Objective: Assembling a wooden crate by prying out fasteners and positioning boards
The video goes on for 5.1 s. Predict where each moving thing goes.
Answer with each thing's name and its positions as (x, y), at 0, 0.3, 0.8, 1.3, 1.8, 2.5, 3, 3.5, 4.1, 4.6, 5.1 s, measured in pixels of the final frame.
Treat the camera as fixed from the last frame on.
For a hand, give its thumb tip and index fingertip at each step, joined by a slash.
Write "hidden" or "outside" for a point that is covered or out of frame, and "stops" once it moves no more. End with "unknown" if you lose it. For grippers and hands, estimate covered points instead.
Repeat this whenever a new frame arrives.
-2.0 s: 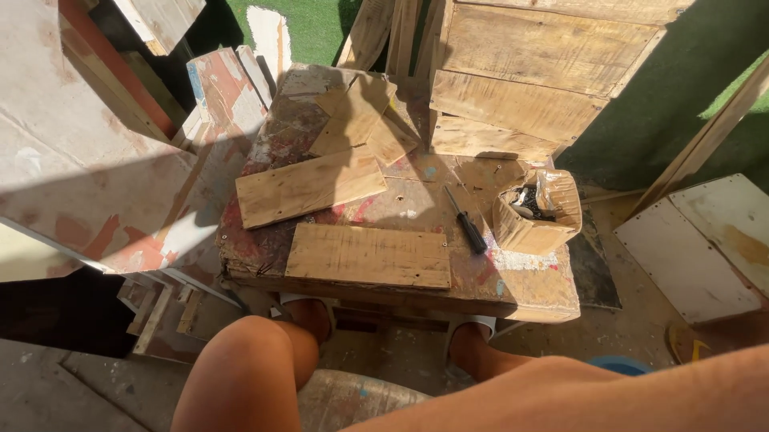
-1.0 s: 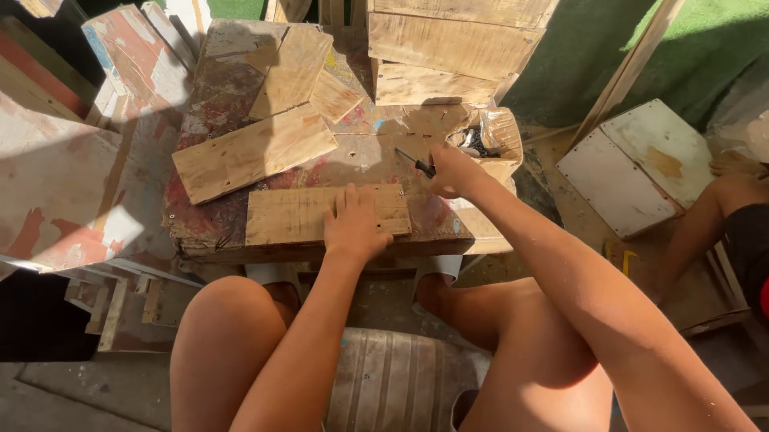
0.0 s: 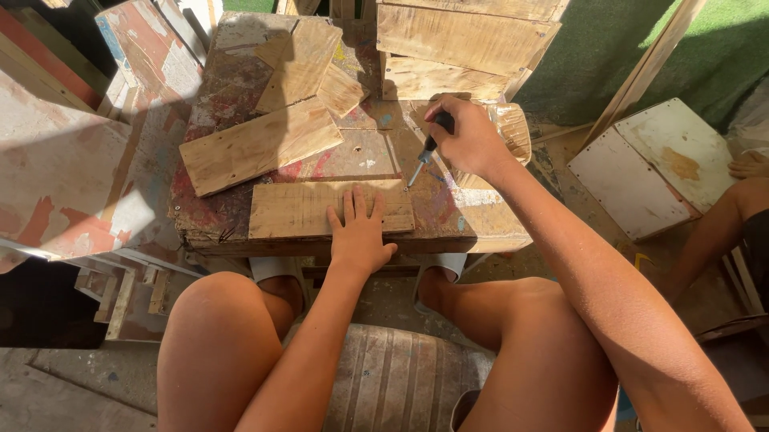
black-handled screwdriver: (429, 146) (426, 150) (421, 146) (417, 154) (420, 159) (416, 167) stops
right hand: (432, 127)/(427, 120) (429, 133)/(423, 127) (422, 128)/(421, 126) (416, 135)/(419, 134) (410, 141)/(434, 151) (410, 137)/(429, 145) (406, 153)/(416, 143) (416, 144)/(417, 143) (397, 145)/(434, 152) (411, 153)/(409, 139) (404, 144)/(424, 131)

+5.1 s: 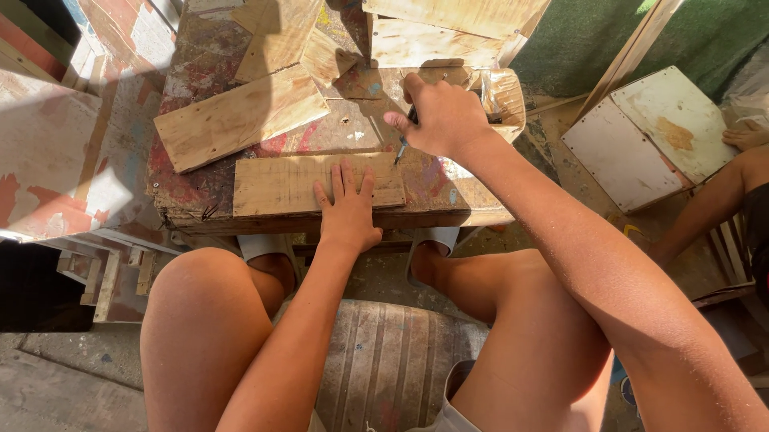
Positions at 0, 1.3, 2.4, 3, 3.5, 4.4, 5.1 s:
right hand: (393, 113)/(414, 99) (404, 118)/(419, 101) (394, 109)/(423, 119) (407, 120)/(409, 101) (390, 114)/(420, 127) (402, 123)/(399, 102) (403, 117)/(402, 112)

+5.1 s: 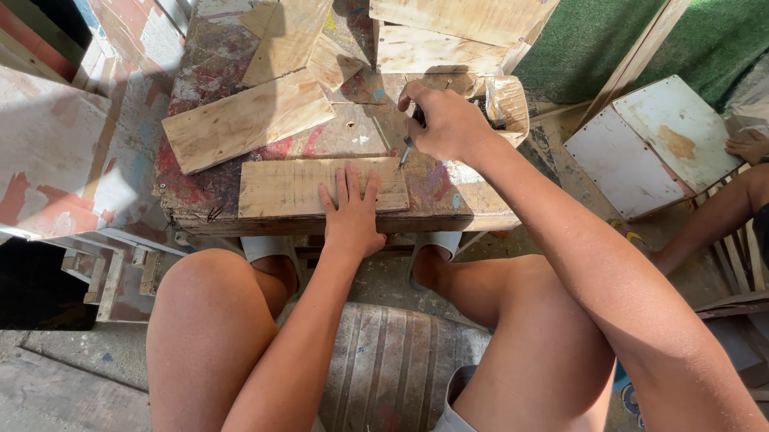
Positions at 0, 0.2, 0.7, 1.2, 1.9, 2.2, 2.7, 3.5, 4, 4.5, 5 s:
black-handled screwdriver: (410, 139) (412, 146) (431, 109) (404, 158) hidden hidden hidden (372, 166) stops
wooden plank with corner screws: (322, 187) (322, 188) (326, 187) (161, 89) (39, 124) (32, 169) (81, 176) (97, 162) (159, 99) (197, 150) (189, 150)
light wooden plank: (249, 121) (249, 121) (249, 121) (249, 121) (216, 108) (245, 94) (281, 74) (318, 120) (313, 113) (309, 107) (309, 107)
left hand: (380, 237)/(372, 173) (383, 235)/(372, 173) (348, 200)/(376, 149) (219, 125)/(82, 7) (69, 179)/(50, 44) outside/(80, 67) outside/(150, 71) outside/(61, 63) (258, 170)/outside (311, 171)/(229, 33) (302, 174)/(217, 34)
right hand: (408, 122)/(407, 117) (411, 121)/(418, 123) (428, 86)/(433, 94) (418, 156)/(413, 138) (336, 136)/(288, 115) (324, 134)/(284, 99) (311, 124)/(320, 131) (363, 107)/(372, 102) (476, 120)/(480, 126) (483, 123)/(478, 126) (486, 118)/(487, 118)

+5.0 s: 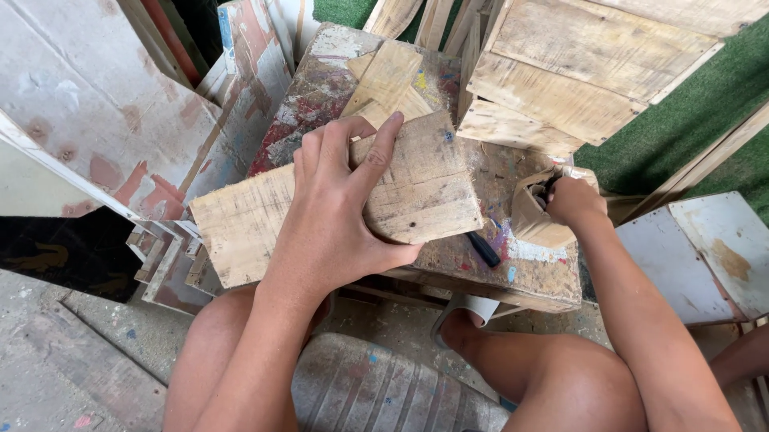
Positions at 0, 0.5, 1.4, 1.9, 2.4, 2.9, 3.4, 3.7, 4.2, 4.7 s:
black-handled screwdriver: (481, 246) (481, 246) (481, 246) (481, 246) (481, 246) (481, 246) (481, 246) (494, 246) (533, 221) (537, 267)
wooden plank with corner screws: (340, 198) (338, 201) (339, 213) (359, 230) (367, 238) stops
small dark screw: hidden (517, 161) (472, 210) (461, 240) (450, 256) (441, 269) stops
left hand: (419, 236)/(400, 119) (419, 230)/(404, 120) (414, 239)/(408, 143) (421, 262)/(419, 188) (410, 286)/(428, 227) (440, 278)/(439, 266) (444, 276)/(448, 268) stops
right hand: (554, 202)/(553, 202) (525, 175)/(531, 153) (480, 212)/(474, 205) (464, 246)/(464, 240) (451, 282)/(450, 275) (444, 272)/(444, 266) (447, 267)/(452, 260) (468, 247)/(481, 235) (509, 205)/(512, 196) (481, 222)/(478, 223)

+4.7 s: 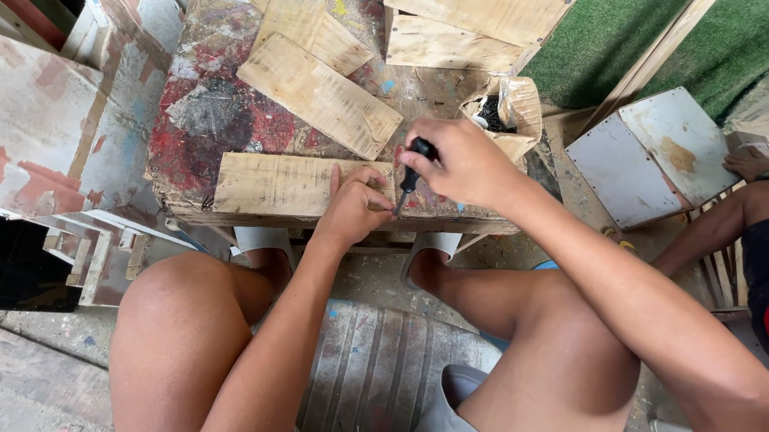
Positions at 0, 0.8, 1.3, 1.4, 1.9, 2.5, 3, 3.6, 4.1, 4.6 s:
right hand: (409, 149)/(408, 151) (412, 147)/(411, 144) (413, 168)/(402, 137) (416, 170)/(399, 134) (410, 172)/(402, 149) (411, 173)/(403, 154) (403, 167)/(419, 149) (409, 179)/(413, 162) (415, 186)/(398, 152) (411, 175)/(406, 150)

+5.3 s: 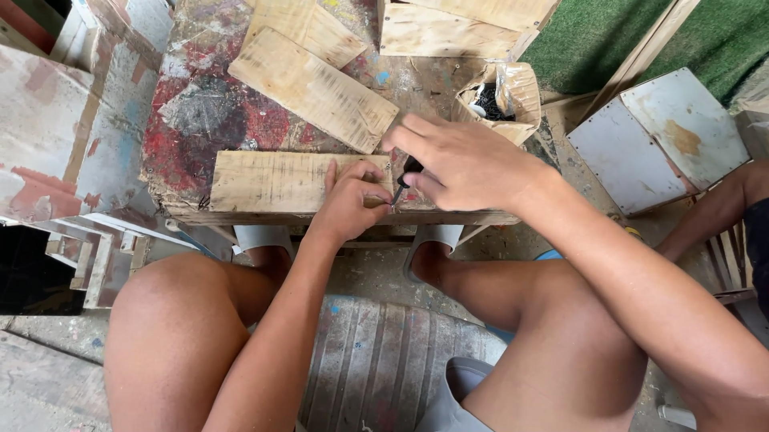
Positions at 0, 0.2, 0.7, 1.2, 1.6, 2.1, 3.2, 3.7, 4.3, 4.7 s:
right hand: (405, 173)/(392, 146) (424, 171)/(393, 151) (413, 177)/(391, 151) (421, 175)/(401, 148) (413, 183)/(409, 163) (409, 180)/(400, 155) (408, 184)/(405, 159) (405, 189)/(403, 163) (399, 188)/(429, 177) (398, 192)/(407, 171)

